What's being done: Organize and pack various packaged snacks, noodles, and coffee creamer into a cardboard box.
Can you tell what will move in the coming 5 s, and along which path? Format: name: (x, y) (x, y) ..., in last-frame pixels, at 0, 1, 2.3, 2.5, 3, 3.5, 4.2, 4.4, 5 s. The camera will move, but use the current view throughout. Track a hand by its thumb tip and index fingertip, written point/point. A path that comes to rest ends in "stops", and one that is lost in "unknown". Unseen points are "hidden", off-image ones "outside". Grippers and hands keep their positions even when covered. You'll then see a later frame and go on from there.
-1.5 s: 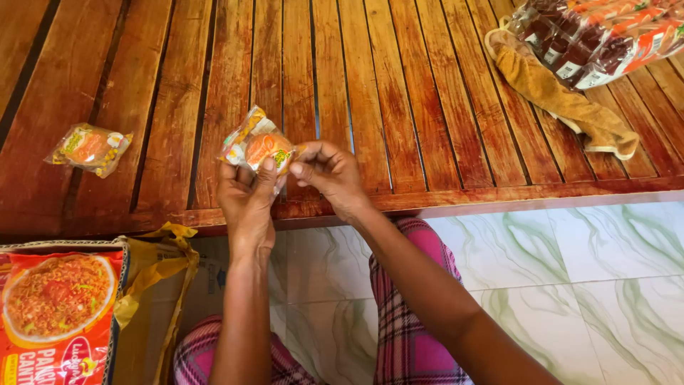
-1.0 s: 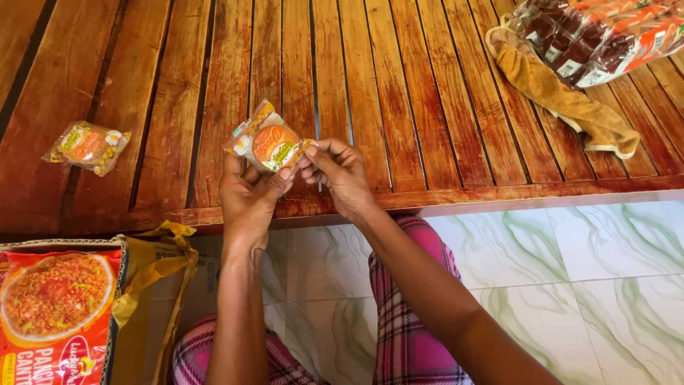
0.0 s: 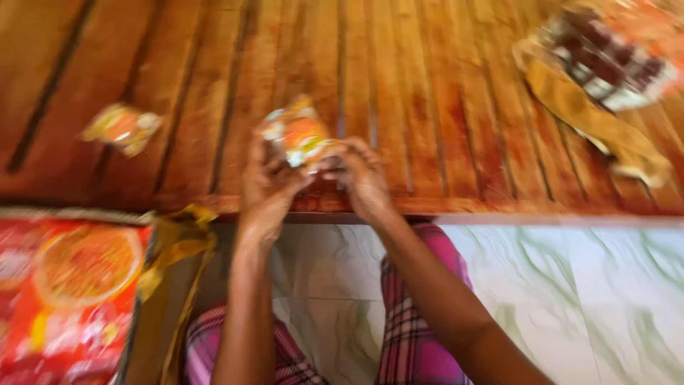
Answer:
small clear burger candy packet: (296, 134) (141, 193) outside outside outside outside hidden hidden hidden
small clear burger candy packet: (122, 128) (122, 128) (122, 128) (122, 128) (150, 129) (138, 138) (295, 158) (295, 162) (297, 169)
left hand: (310, 174)/(269, 121) (138, 245)/(50, 211) outside outside outside (109, 200)/(100, 181) (267, 149)/(270, 132) (249, 153)/(264, 140) (247, 160)/(262, 162)
right hand: (344, 147)/(336, 148) (203, 186)/(204, 190) outside outside (150, 127)/(141, 106) (160, 146)/(134, 133) (301, 136)/(297, 129) (310, 138)/(306, 132) (315, 140)/(309, 148)

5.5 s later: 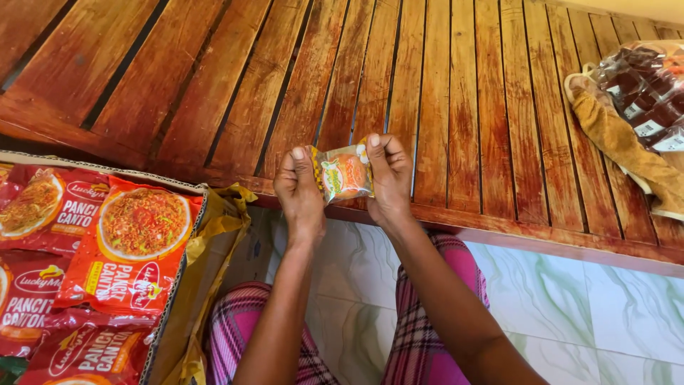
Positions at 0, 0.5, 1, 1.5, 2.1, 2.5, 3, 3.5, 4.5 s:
small clear burger candy packet: (344, 172) (349, 175) (347, 176) (344, 176) (332, 158) (340, 158) (344, 168) (340, 186) (340, 180)
left hand: (296, 150)/(314, 166) (314, 151)/(319, 171) (304, 148)/(311, 176) (297, 148)/(309, 175) (286, 151)/(305, 167) (296, 153)/(305, 160) (308, 160)/(323, 148) (333, 162)/(337, 160) (328, 156)/(332, 152)
right hand: (376, 138)/(369, 150) (378, 136)/(367, 147) (377, 136)/(365, 146) (369, 141)/(363, 151) (363, 146)/(357, 147) (370, 142)/(369, 143) (368, 145)/(368, 136) (349, 160)/(351, 151) (345, 161)/(344, 159)

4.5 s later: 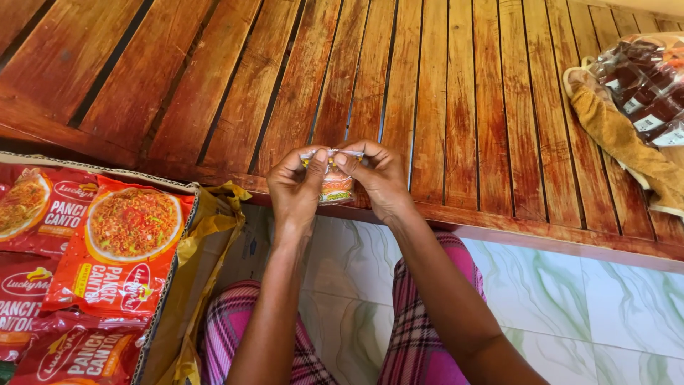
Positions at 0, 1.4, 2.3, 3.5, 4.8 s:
small clear burger candy packet: (335, 178) (344, 162) (332, 145) (319, 138) (120, 182)
left hand: (323, 153)/(327, 149) (347, 166)/(341, 144) (317, 147)/(327, 132) (313, 152)/(286, 123) (110, 219)/(64, 194)
right hand: (340, 158)/(339, 156) (372, 133)/(356, 139) (349, 148)/(335, 142) (342, 155)/(340, 143) (177, 192)/(167, 168)

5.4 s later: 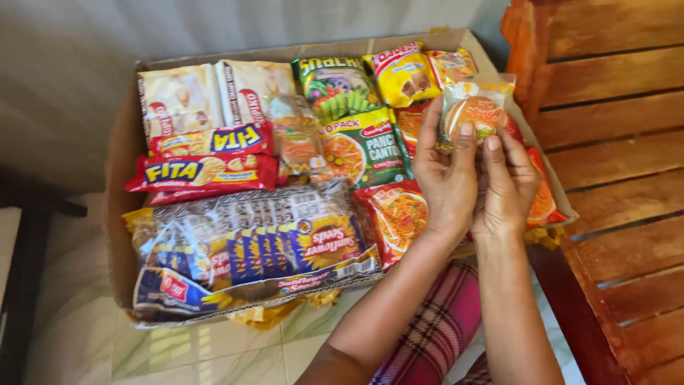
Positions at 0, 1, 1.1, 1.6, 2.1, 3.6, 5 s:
small clear burger candy packet: (476, 113) (351, 108) (347, 117) (347, 142) hidden hidden hidden
left hand: (470, 126)/(443, 95) (268, 138)/(230, 120) (251, 146)/(217, 125) (258, 146)/(227, 123) (366, 132)/(341, 102) outside unknown
right hand: (493, 140)/(494, 122) (379, 114)/(375, 105) (376, 122)/(372, 116) (366, 144)/(368, 133) (434, 143)/(450, 102) unknown

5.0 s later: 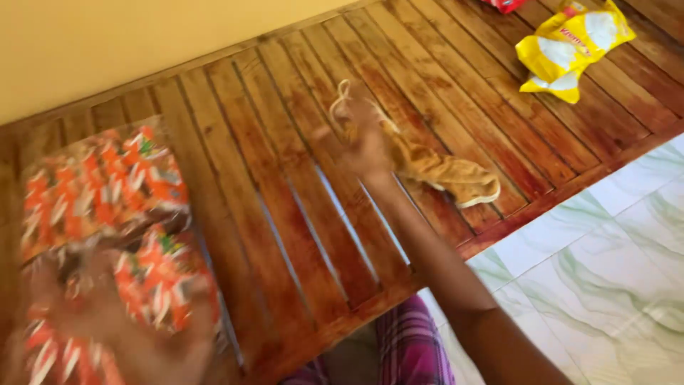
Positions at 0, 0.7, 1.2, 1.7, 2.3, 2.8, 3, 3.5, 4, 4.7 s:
tan hand towel with loop: (422, 160) (422, 160) (422, 160) (422, 160) (422, 160) (360, 171) (393, 160) (430, 131) stops
red Maxx candy bag: (504, 4) (504, 4) (474, 6) (431, 69) (163, 240) (147, 272) stops
yellow Krem-Top creamer sachet strip: (572, 48) (502, 105) (504, 99) (458, 136) (315, 195) (304, 195) (304, 208) (291, 205) (297, 199) (286, 198)
right hand: (321, 135)/(343, 91) (471, 101)/(510, 67) (489, 87)/(516, 59) (457, 95)/(470, 77) (313, 172)/(321, 133) (370, 180)/(369, 176) (412, 153)/(414, 150) (343, 228)/(358, 184) (370, 212)/(379, 196) (301, 163)/(303, 145)

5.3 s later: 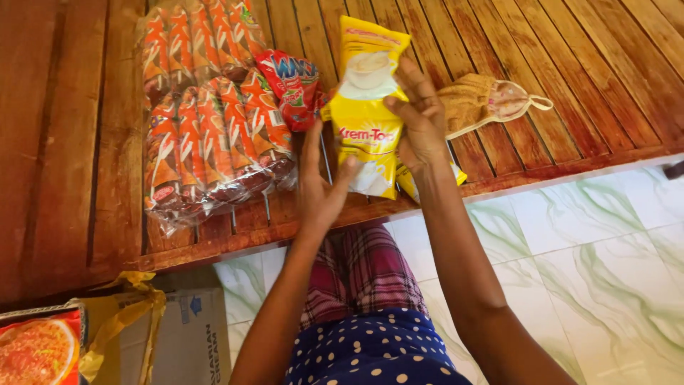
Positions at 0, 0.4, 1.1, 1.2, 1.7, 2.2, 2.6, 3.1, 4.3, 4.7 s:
yellow Krem-Top creamer sachet strip: (367, 115) (348, 136) (367, 129) (369, 135) (378, 140) (376, 141) (374, 139) (378, 137) (374, 139) (372, 144)
left hand: (353, 157)/(318, 123) (335, 134)/(318, 110) (336, 186)/(326, 174) (341, 194)/(330, 188) (336, 199)/(330, 182) (334, 201)/(331, 181) (326, 198)/(324, 177) (314, 202)/(325, 182) (330, 238)/(331, 196) (344, 244)/(343, 214)
right hand: (385, 104)/(401, 61) (355, 182)/(400, 116) (384, 124)/(383, 89) (392, 143)/(385, 109) (360, 246)/(361, 183) (351, 278)/(343, 202) (360, 267)/(344, 205) (358, 264)/(344, 213) (368, 240)/(365, 213) (376, 234)/(368, 206)

